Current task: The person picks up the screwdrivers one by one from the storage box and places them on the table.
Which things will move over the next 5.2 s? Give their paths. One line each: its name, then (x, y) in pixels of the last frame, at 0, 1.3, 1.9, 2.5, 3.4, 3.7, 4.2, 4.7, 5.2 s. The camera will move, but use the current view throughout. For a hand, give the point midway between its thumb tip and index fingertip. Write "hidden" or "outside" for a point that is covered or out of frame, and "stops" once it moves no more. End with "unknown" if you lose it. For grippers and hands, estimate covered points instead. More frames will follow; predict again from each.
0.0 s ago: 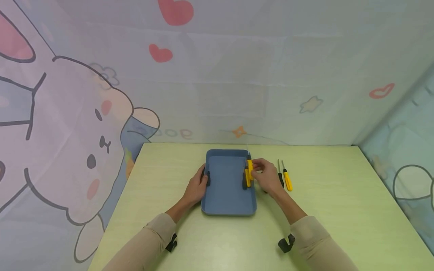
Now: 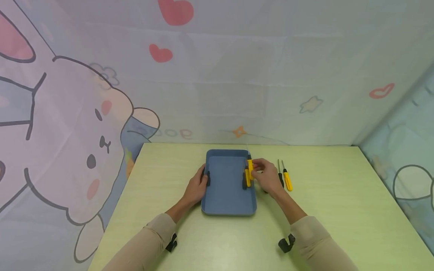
yellow-handled screwdriver: (250, 165) (262, 163) (267, 163) (272, 163) (284, 165) (287, 167) (292, 168) (294, 171) (293, 173)
right hand: (248, 165) (259, 164) (264, 164) (269, 164) (279, 167) (283, 167) (288, 170) (289, 172) (290, 175)

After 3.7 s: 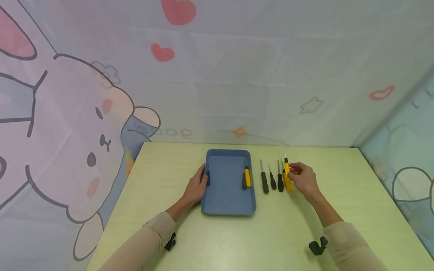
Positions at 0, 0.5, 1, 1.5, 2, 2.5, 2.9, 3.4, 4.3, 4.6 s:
yellow-handled screwdriver: (287, 167) (292, 169) (294, 171) (293, 174) stops
right hand: (283, 168) (287, 170) (289, 173) (289, 175) (289, 176) (288, 177) (288, 177) (289, 172) (271, 165) (266, 164)

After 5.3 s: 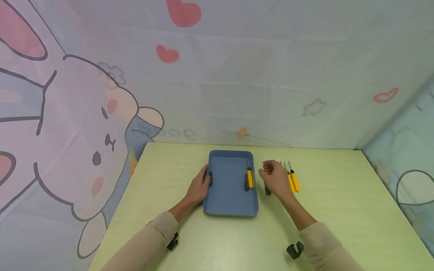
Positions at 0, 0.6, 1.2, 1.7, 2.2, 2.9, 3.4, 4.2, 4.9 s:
right hand: (258, 165) (251, 164) (244, 165) (238, 166) (233, 167) (222, 170) (216, 171) (212, 174) (210, 174)

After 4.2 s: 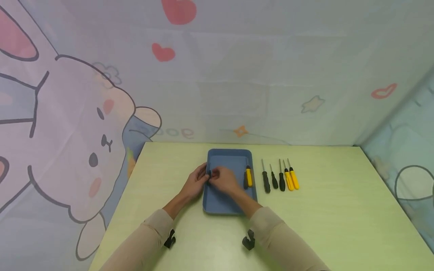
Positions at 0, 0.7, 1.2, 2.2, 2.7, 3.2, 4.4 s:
small black screwdriver: (210, 176) (209, 175) (209, 175) (216, 174) (222, 174) (226, 173) (237, 168)
right hand: (210, 173) (209, 173) (208, 174) (215, 174) (220, 174) (225, 173) (235, 169)

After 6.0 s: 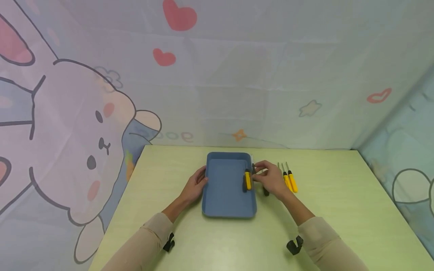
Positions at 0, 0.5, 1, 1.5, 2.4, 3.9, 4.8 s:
small black screwdriver: (254, 168) (258, 168) (264, 168) (271, 166) (284, 166) (299, 173) (298, 178)
right hand: (250, 169) (255, 169) (261, 168) (267, 167) (279, 166) (293, 173) (293, 177)

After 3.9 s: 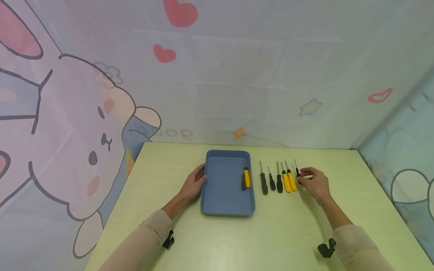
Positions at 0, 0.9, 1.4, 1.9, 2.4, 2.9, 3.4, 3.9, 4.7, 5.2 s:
right hand: (292, 172) (292, 176) (291, 177) (292, 174) (284, 169) (275, 166) (267, 165) (258, 165) (238, 169) (236, 173)

